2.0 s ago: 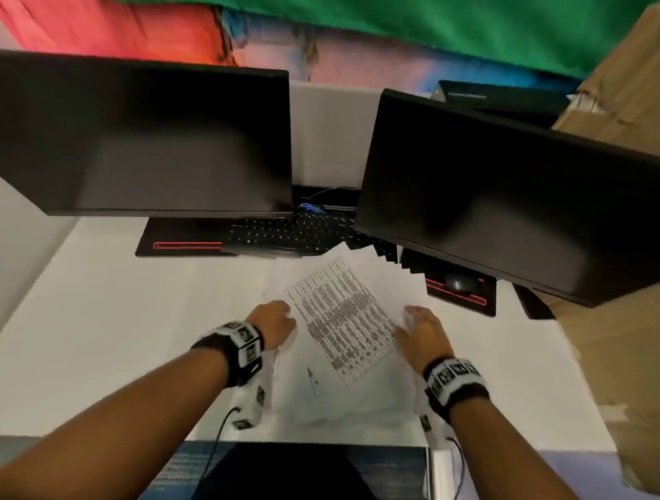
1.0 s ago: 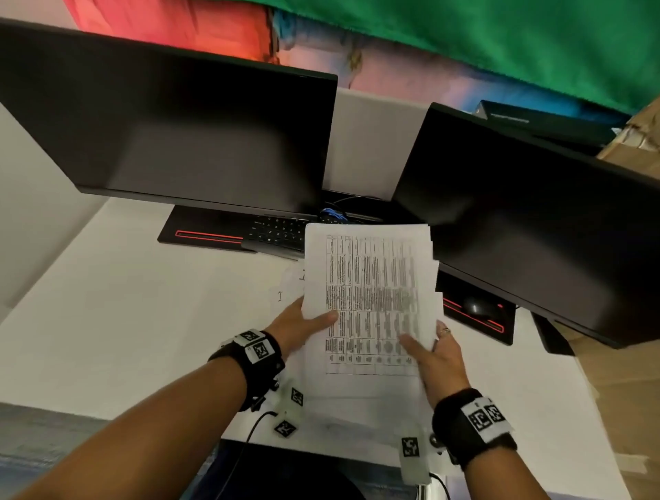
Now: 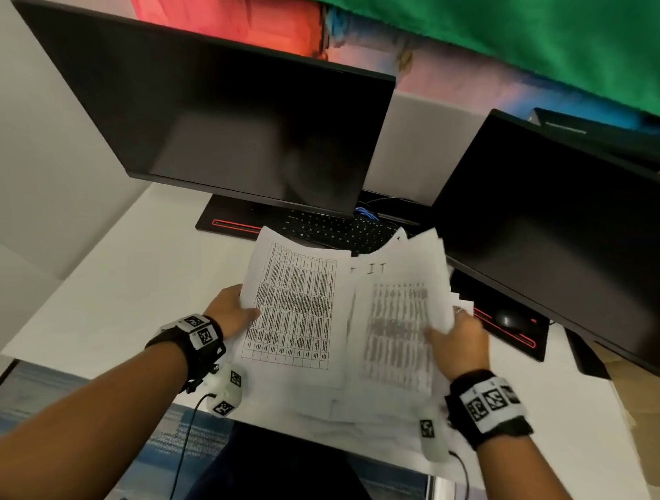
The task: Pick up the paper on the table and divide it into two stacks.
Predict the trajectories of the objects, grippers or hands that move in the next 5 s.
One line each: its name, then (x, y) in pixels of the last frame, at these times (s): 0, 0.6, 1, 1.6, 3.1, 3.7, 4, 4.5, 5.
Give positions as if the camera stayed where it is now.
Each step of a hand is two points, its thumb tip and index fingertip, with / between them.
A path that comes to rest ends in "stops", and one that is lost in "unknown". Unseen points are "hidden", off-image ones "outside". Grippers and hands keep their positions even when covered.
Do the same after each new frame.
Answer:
stack of printed paper sheets: (294, 307) (296, 316) (318, 327) (280, 297) (330, 304) (321, 249) (323, 267) (285, 261) (285, 323)
stack of printed paper sheets: (397, 325) (361, 315) (427, 323) (396, 329) (342, 354) (342, 354) (342, 354) (384, 338) (401, 297)
left hand: (258, 311)/(260, 299) (261, 273)/(280, 303) (284, 322)/(274, 307) (241, 296)/(236, 288) (260, 296)/(261, 307) (267, 262)/(264, 246) (284, 270)/(265, 244) (244, 247)/(239, 264) (250, 308)/(239, 317)
right hand: (429, 329)/(436, 319) (387, 317)/(402, 295) (382, 329)/(405, 316) (356, 342)/(392, 347) (395, 302)/(411, 291) (352, 273)/(371, 260) (351, 270)/(373, 242) (371, 348)/(435, 332) (418, 305)/(429, 295)

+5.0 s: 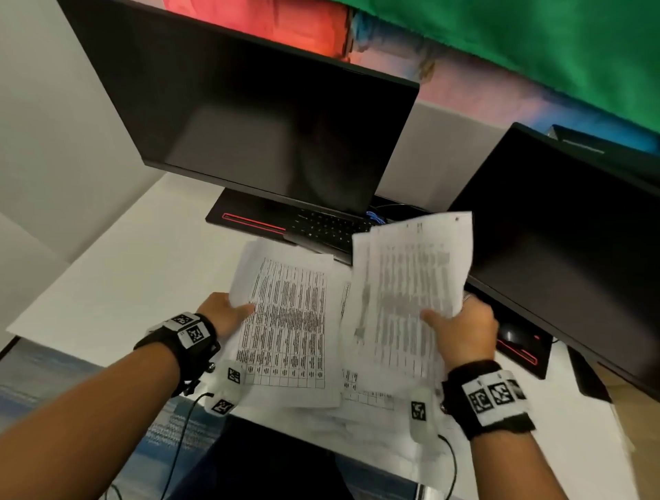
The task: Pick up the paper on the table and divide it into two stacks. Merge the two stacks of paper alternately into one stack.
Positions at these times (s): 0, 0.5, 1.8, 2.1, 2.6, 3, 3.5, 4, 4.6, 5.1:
stack of printed paper sheets: (289, 322) (315, 326) (297, 318) (299, 316) (297, 328) (297, 323) (293, 324) (292, 328) (326, 318) (306, 317)
stack of printed paper sheets: (407, 304) (437, 332) (391, 345) (389, 334) (445, 223) (400, 289) (402, 303) (462, 244) (439, 333) (404, 344)
left hand: (255, 303)/(243, 312) (252, 277)/(251, 300) (259, 316)/(259, 310) (256, 316)/(258, 309) (247, 336)/(265, 303) (247, 330)/(265, 299) (244, 334)/(263, 305) (252, 336)/(275, 308) (274, 288)/(274, 296) (260, 319)/(264, 308)
right hand: (424, 312)/(435, 303) (358, 321)/(385, 299) (406, 352)/(423, 347) (413, 343)/(415, 328) (492, 247)/(500, 228) (450, 289)/(445, 273) (434, 322)/(439, 319) (518, 269)/(523, 255) (383, 323)/(398, 300) (385, 352)/(440, 356)

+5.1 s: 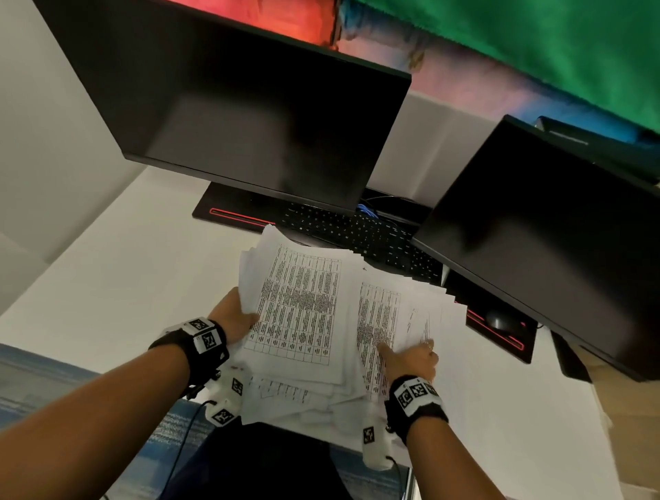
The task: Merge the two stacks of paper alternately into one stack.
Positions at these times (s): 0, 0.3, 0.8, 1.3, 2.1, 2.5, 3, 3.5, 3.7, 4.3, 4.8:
stack of printed paper sheets: (299, 311) (299, 309) (273, 305) (297, 309) (294, 309) (320, 313) (322, 260) (354, 284) (357, 277) (289, 295) (282, 311)
stack of printed paper sheets: (397, 335) (395, 322) (370, 281) (395, 345) (452, 265) (385, 364) (385, 364) (385, 364) (385, 364) (402, 351) (411, 333)
left hand: (253, 316)/(256, 304) (255, 315)/(253, 297) (259, 302)/(261, 296) (256, 305)/(254, 302) (254, 309)/(250, 300) (265, 285)/(262, 292) (267, 266)/(266, 244) (321, 289)/(300, 271) (316, 265)/(314, 273) (257, 275)/(248, 291) (251, 288)/(238, 302)
right hand: (378, 344)/(431, 345) (414, 321)/(426, 316) (413, 276)/(412, 269) (407, 346)/(444, 344) (461, 259)/(473, 239) (365, 305)/(389, 297) (359, 274)/(368, 256) (381, 296)/(412, 265) (386, 314)/(418, 292) (392, 357)/(449, 345) (439, 326)/(442, 326)

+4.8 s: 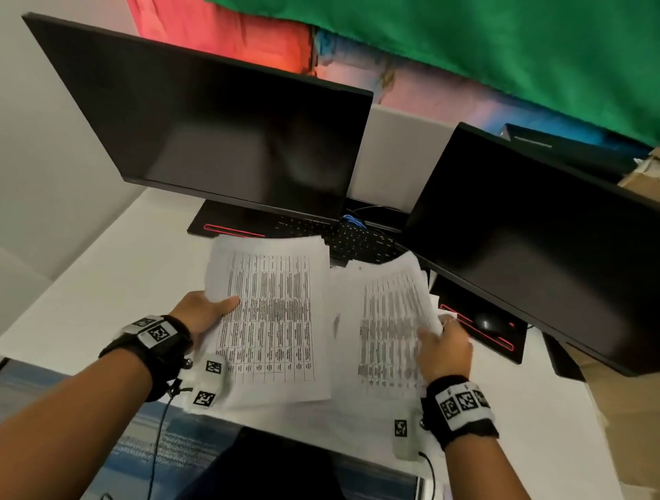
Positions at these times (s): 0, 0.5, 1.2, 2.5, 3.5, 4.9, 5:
stack of printed paper sheets: (270, 318) (244, 314) (274, 312) (251, 279) (243, 318) (249, 324) (247, 323)
stack of printed paper sheets: (387, 330) (334, 273) (395, 351) (385, 352) (345, 337) (360, 349) (352, 349)
left hand: (239, 296)/(228, 310) (231, 279)/(236, 302) (240, 309)/(233, 293) (216, 262)/(208, 276) (211, 303)/(204, 315) (215, 305)/(205, 293) (214, 303)/(203, 291)
right hand: (422, 326)/(423, 325) (387, 267)/(394, 255) (318, 322)/(348, 311) (390, 359)/(440, 353) (374, 337)/(390, 336) (375, 355)/(420, 364) (370, 354)/(413, 354)

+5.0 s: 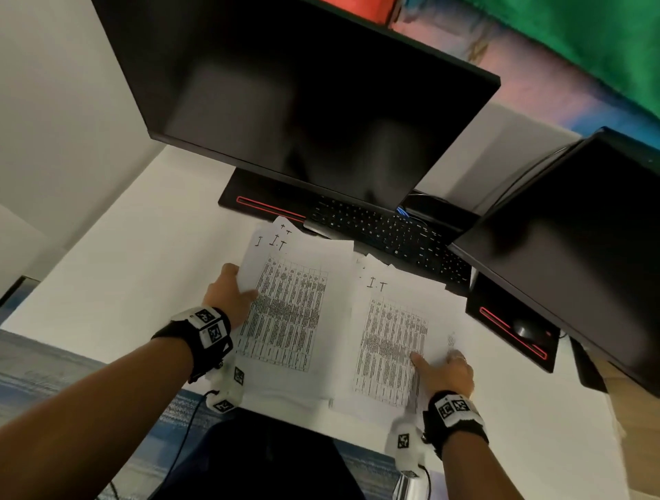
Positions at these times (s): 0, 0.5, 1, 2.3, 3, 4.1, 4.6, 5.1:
stack of printed paper sheets: (289, 314) (285, 312) (256, 298) (278, 300) (306, 299) (286, 261) (285, 259) (274, 279)
stack of printed paper sheets: (394, 348) (416, 324) (341, 298) (389, 336) (424, 327) (424, 327) (424, 327) (397, 341)
left hand: (255, 291)/(241, 276) (246, 289)/(232, 273) (239, 282)/(236, 279) (244, 286)/(231, 275) (236, 277)/(233, 286) (247, 244)/(232, 208) (252, 253)/(247, 231) (240, 260)/(234, 264)
right hand: (411, 355)/(452, 356) (444, 325)/(456, 319) (371, 302)/(383, 288) (405, 358)/(440, 355) (369, 303)/(382, 288) (324, 265)/(355, 231) (323, 262)/(343, 245) (399, 348)/(466, 352)

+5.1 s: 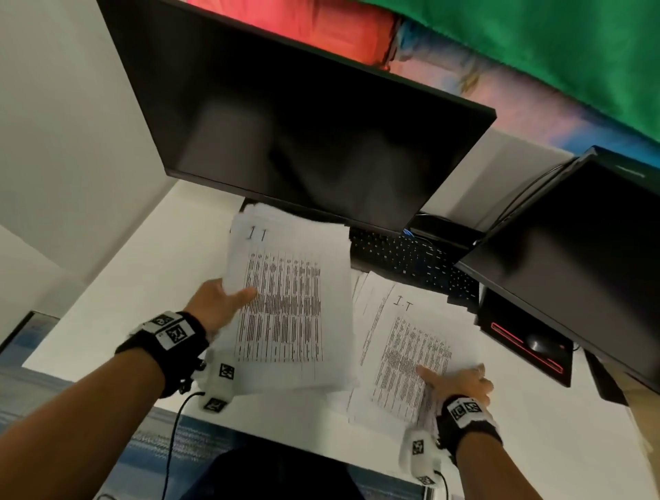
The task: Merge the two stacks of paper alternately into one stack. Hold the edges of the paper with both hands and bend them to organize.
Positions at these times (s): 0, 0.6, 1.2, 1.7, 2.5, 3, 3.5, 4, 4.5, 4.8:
stack of printed paper sheets: (289, 304) (280, 331) (254, 314) (319, 328) (327, 336) (370, 263) (355, 286) stops
stack of printed paper sheets: (412, 361) (398, 359) (366, 298) hidden hidden hidden hidden hidden hidden hidden
left hand: (256, 287)/(249, 292) (254, 314)/(244, 318) (257, 313)/(250, 319) (270, 298)/(255, 303) (295, 304)/(281, 305) (317, 249)/(324, 228) (313, 236)/(288, 211) (306, 217)/(311, 205) (307, 216)/(311, 202) (297, 209)/(311, 203)
right hand: (414, 368)/(482, 370) (411, 354)/(431, 353) (394, 299)/(405, 284) (363, 322)/(391, 312) (366, 326)/(377, 314) (401, 281)/(413, 268) (392, 284)/(434, 252) (427, 267)/(435, 256) (436, 258)/(434, 250) (440, 259)/(450, 249)

